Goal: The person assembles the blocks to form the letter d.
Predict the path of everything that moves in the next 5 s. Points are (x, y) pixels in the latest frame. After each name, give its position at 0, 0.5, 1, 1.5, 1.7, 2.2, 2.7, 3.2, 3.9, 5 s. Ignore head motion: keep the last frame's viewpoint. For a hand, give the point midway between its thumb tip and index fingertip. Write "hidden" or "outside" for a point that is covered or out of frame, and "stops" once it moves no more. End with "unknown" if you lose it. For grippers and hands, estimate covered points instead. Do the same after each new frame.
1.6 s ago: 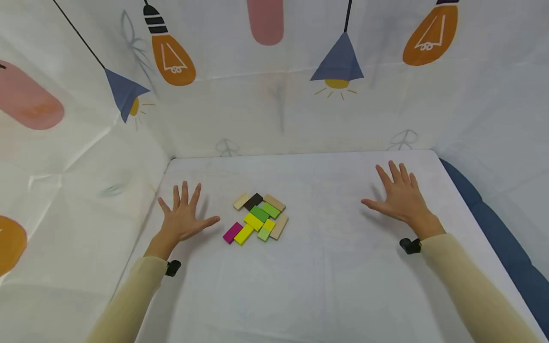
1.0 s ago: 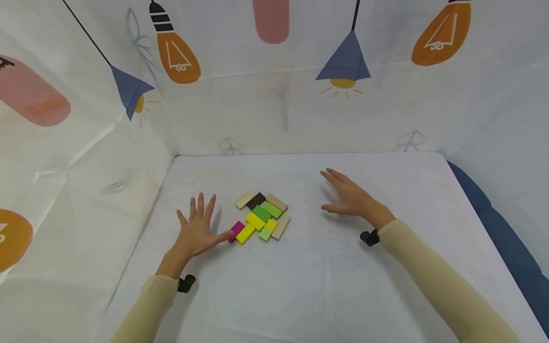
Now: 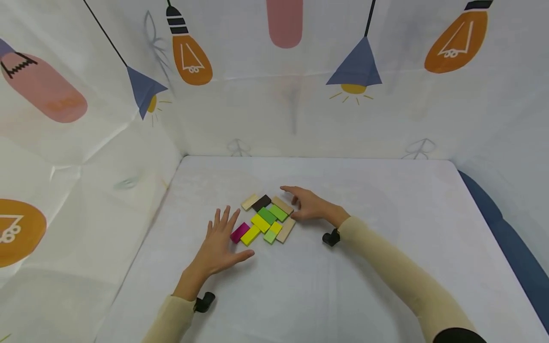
long tan wooden block: (282, 205) (282, 205) (286, 206) (297, 203) (298, 204) (304, 205) (317, 201) (331, 197) (347, 197) (342, 207)
long tan wooden block: (286, 230) (286, 230) (286, 230) (286, 230) (285, 233) (286, 234) (294, 228) (309, 230) (331, 235) (341, 236)
left hand: (245, 233) (256, 233) (264, 232) (284, 234) (287, 236) (292, 236) (300, 230) (314, 232) (338, 238) (344, 242)
right hand: (286, 203) (283, 205) (283, 207) (297, 204) (299, 205) (305, 206) (318, 202) (333, 199) (350, 199) (345, 210)

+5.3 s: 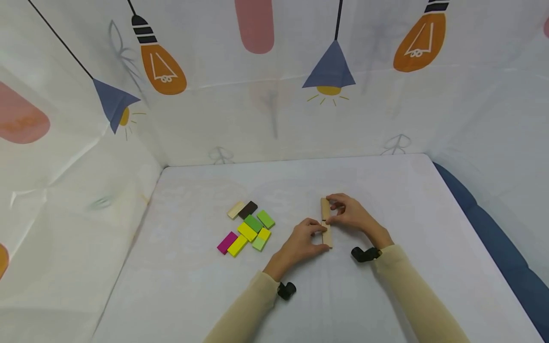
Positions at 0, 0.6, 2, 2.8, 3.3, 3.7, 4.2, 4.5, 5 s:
dark brown block: (248, 210) (248, 210) (248, 210) (248, 210) (248, 210) (249, 209) (250, 210) (249, 209) (255, 198)
left hand: (330, 242) (331, 241) (307, 227) (252, 210) (247, 212) (248, 210) (249, 212) (249, 211) (253, 200)
right hand: (329, 211) (329, 211) (326, 223) stops

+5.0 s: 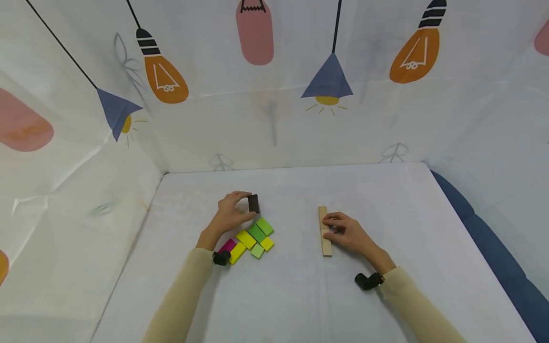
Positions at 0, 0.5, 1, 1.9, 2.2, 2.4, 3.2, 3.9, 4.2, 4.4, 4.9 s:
dark brown block: (254, 204) (274, 196) (297, 197) (312, 196) (316, 196) stops
left hand: (252, 206) (275, 198) (298, 198) (314, 196) (318, 197) (320, 196) (319, 198) (319, 199) (308, 203) (293, 204) (257, 206)

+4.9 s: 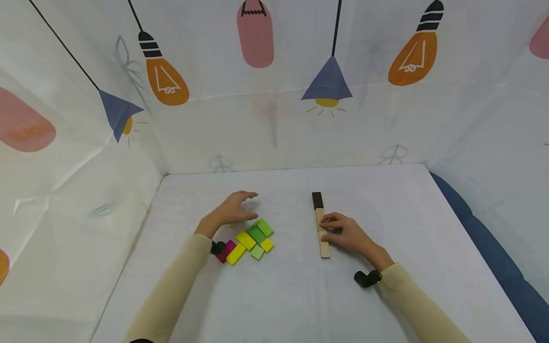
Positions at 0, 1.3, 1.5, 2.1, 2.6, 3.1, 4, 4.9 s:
short cream wooden block: hidden (235, 219) (235, 220) (236, 220) (239, 220) (247, 211) (275, 198) (303, 193)
left hand: (257, 207) (236, 223) (236, 222) (234, 223) (237, 222) (245, 214) (274, 201) (304, 194)

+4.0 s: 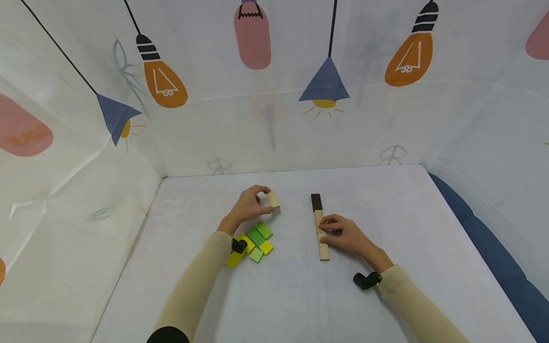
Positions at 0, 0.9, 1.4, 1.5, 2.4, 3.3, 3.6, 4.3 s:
short cream wooden block: (274, 199) (302, 194) (307, 189) (308, 188) (316, 182) (316, 187) stops
left hand: (273, 202) (303, 195) (307, 191) (309, 190) (317, 184) (315, 188) stops

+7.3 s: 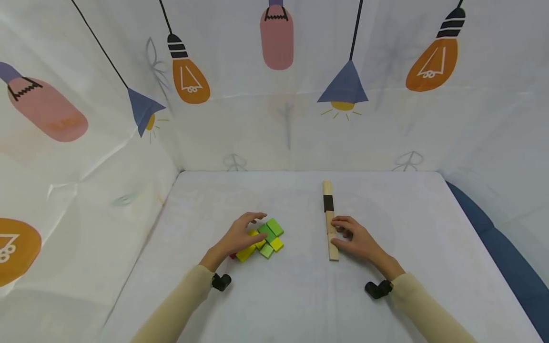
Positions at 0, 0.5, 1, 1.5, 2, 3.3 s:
light green block: (275, 227) (275, 227) (275, 227) (275, 227) (279, 225) (288, 217)
left hand: (266, 228) (277, 225) (277, 223) (278, 222) (279, 223) (290, 219)

